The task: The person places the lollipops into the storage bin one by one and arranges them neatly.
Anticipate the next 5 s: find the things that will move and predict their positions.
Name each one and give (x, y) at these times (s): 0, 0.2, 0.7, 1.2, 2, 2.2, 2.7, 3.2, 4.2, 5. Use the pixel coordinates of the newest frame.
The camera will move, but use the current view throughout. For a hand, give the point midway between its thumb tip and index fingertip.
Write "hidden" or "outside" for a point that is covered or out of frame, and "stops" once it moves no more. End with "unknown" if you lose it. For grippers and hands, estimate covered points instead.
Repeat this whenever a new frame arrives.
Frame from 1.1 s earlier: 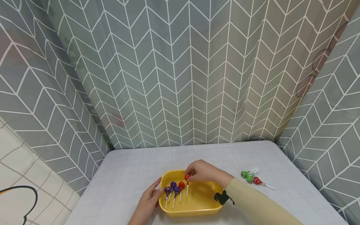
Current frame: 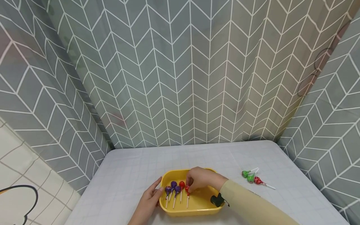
right hand: (187, 192) (187, 192) (186, 192) (187, 190) (197, 171) (206, 169) (219, 172) (222, 173) (223, 173) (245, 162)

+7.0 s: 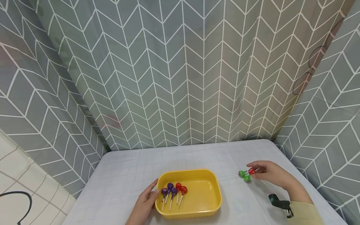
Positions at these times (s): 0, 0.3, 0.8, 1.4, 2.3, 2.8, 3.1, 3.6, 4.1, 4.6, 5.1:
red lollipop: (253, 172) (249, 171) (234, 169) (225, 173) (218, 173) (208, 173) (203, 174) (198, 177) (194, 176) (190, 178) (187, 184)
right hand: (250, 174) (246, 171) (229, 170) (222, 173) (215, 174) (205, 173) (200, 176) (196, 178) (191, 177) (188, 179) (186, 185)

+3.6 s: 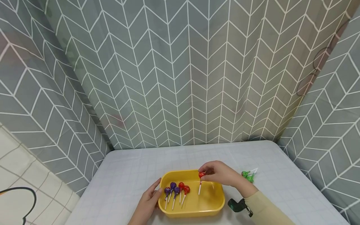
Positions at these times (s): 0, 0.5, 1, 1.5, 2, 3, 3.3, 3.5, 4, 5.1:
red lollipop: (201, 177) (197, 176) (193, 177) (190, 183) (191, 186) stops
right hand: (199, 178) (194, 177) (191, 178) (189, 184) (190, 187) (190, 189) (190, 188) (190, 187) (192, 184) (224, 175)

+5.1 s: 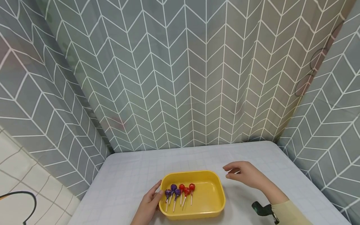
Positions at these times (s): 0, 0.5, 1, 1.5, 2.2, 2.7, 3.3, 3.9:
green lollipop: (251, 179) (251, 179) (251, 179) (250, 177) (252, 184) (251, 186) (244, 178) (237, 174)
right hand: (224, 175) (231, 176) (246, 170) (248, 181) (251, 188) (248, 189) (239, 180) (234, 175)

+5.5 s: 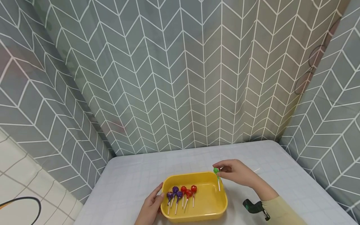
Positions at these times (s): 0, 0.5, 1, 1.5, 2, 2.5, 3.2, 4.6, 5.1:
green lollipop: (217, 173) (209, 178) (202, 188) (199, 194) (198, 196) stops
right hand: (215, 172) (207, 179) (200, 190) (198, 195) (196, 198) (197, 198) (198, 193) (237, 173) (244, 178)

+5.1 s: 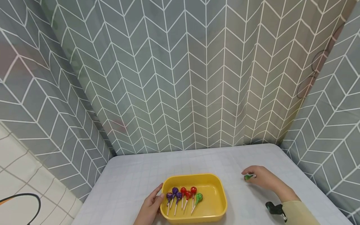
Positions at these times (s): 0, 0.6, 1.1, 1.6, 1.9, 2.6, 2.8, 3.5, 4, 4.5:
green lollipop: (248, 177) (247, 174) (236, 170) (228, 171) (221, 174) (207, 186) (206, 187) (205, 191) stops
right hand: (245, 180) (244, 180) (232, 171) (224, 173) (218, 176) (204, 187) (204, 190) (203, 194) stops

